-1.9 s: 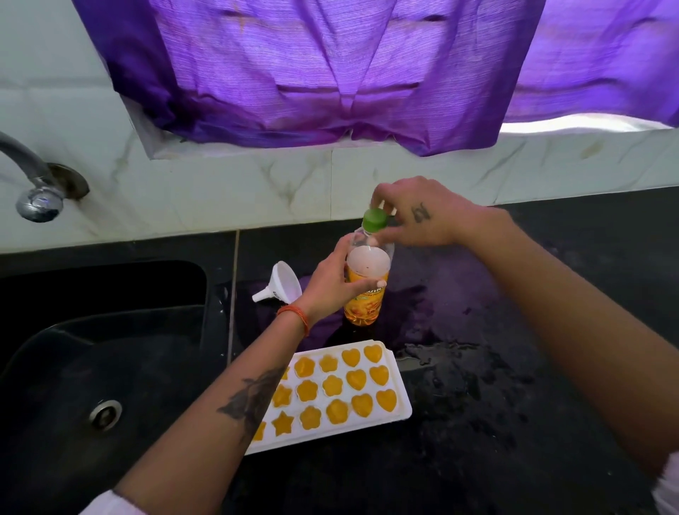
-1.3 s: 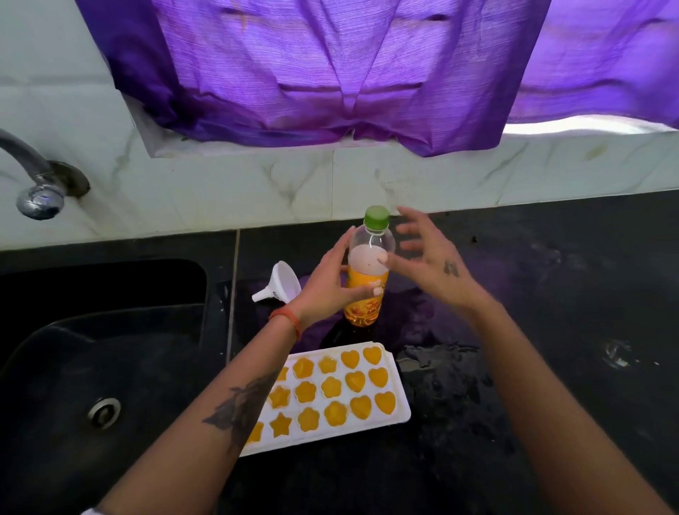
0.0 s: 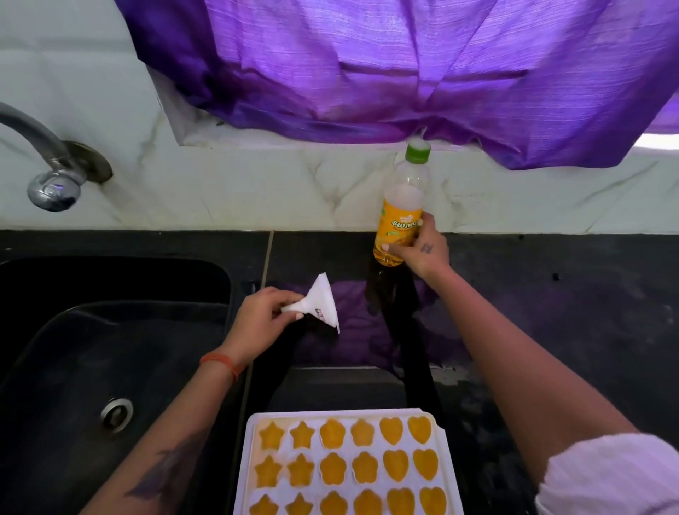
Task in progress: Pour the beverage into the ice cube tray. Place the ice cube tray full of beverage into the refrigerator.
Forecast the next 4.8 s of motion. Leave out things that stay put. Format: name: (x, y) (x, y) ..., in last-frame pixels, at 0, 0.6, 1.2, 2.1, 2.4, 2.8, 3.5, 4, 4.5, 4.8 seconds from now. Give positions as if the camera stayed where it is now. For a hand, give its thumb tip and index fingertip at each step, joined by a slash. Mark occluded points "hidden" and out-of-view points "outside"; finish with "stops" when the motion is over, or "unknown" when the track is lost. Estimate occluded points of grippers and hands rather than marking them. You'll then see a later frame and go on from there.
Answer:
small white funnel: (317, 303) (327, 239) (321, 250) stops
left hand: (298, 317)/(304, 299) (320, 223)/(319, 216) (311, 282)/(298, 245) unknown
right hand: (383, 245)/(415, 217) (438, 325)/(459, 302) (412, 349)/(433, 319) outside unknown

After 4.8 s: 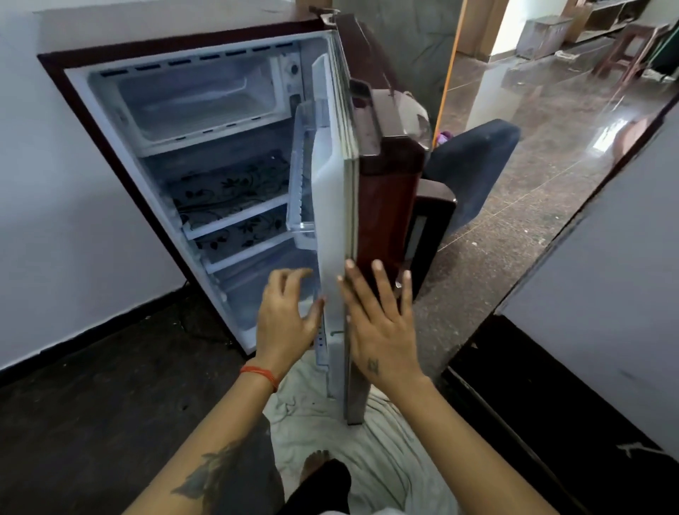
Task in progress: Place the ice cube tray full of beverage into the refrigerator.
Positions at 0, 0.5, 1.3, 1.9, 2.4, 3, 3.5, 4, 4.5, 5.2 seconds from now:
white ice cube tray: hidden hidden hidden hidden hidden hidden hidden outside (619, 419) (399, 240)
maroon refrigerator door: (361, 218) (404, 200) (421, 172) (437, 194) stops
left hand: (322, 294)/(309, 271) (424, 244)/(426, 196) (485, 209)/(499, 160) outside unknown
right hand: (354, 310)/(344, 272) (433, 255)/(450, 216) (522, 209)/(549, 167) outside unknown

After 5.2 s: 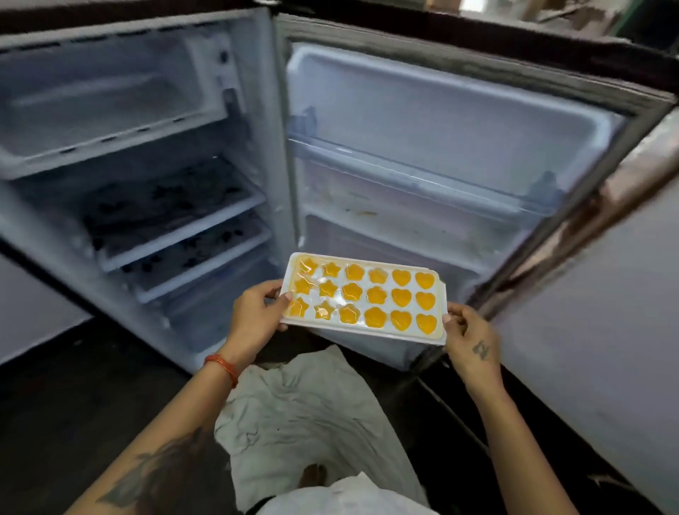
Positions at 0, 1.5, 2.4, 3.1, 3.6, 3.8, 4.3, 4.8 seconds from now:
white ice cube tray: (364, 297) (113, 122) (107, 109) (101, 110) stops
maroon refrigerator door: (435, 191) (435, 191) (435, 191) (435, 191) (435, 191) (435, 191) (420, 199) (380, 219)
left hand: (287, 290)/(289, 282) (28, 151)/(22, 140) (35, 135)/(41, 129) (135, 198)/(111, 179) (308, 252)/(307, 220) (389, 240)/(394, 189) (432, 250)/(450, 199) (317, 292)/(332, 258)
right hand: (449, 315)/(445, 306) (189, 105)/(185, 108) (179, 94)/(169, 99) (179, 158)/(183, 142) (395, 210)/(400, 185) (486, 212)/(515, 176) (463, 259)/(484, 221) (329, 383)/(319, 342)

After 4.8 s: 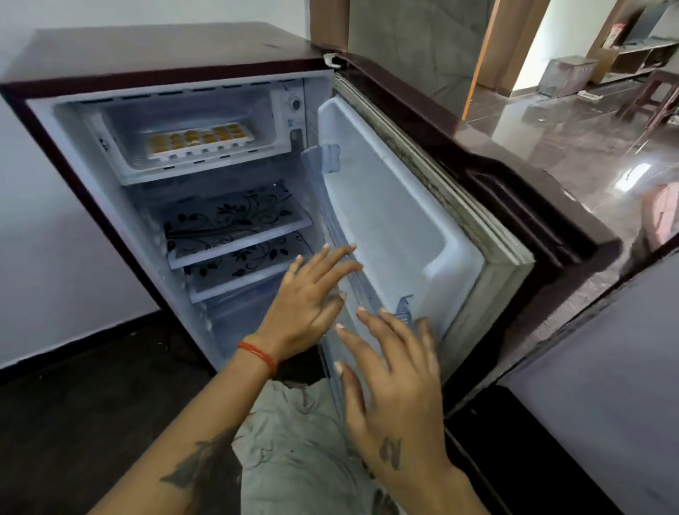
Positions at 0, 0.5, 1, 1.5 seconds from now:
maroon refrigerator door: (414, 250) (283, 254) (260, 217) (261, 202)
left hand: (344, 289)/(361, 263) (163, 325)/(170, 297) (147, 306)/(99, 265) (122, 256)/(101, 224)
right hand: (343, 355)/(339, 322) (267, 331)/(322, 280) (126, 281)/(157, 242) (101, 242)/(124, 213)

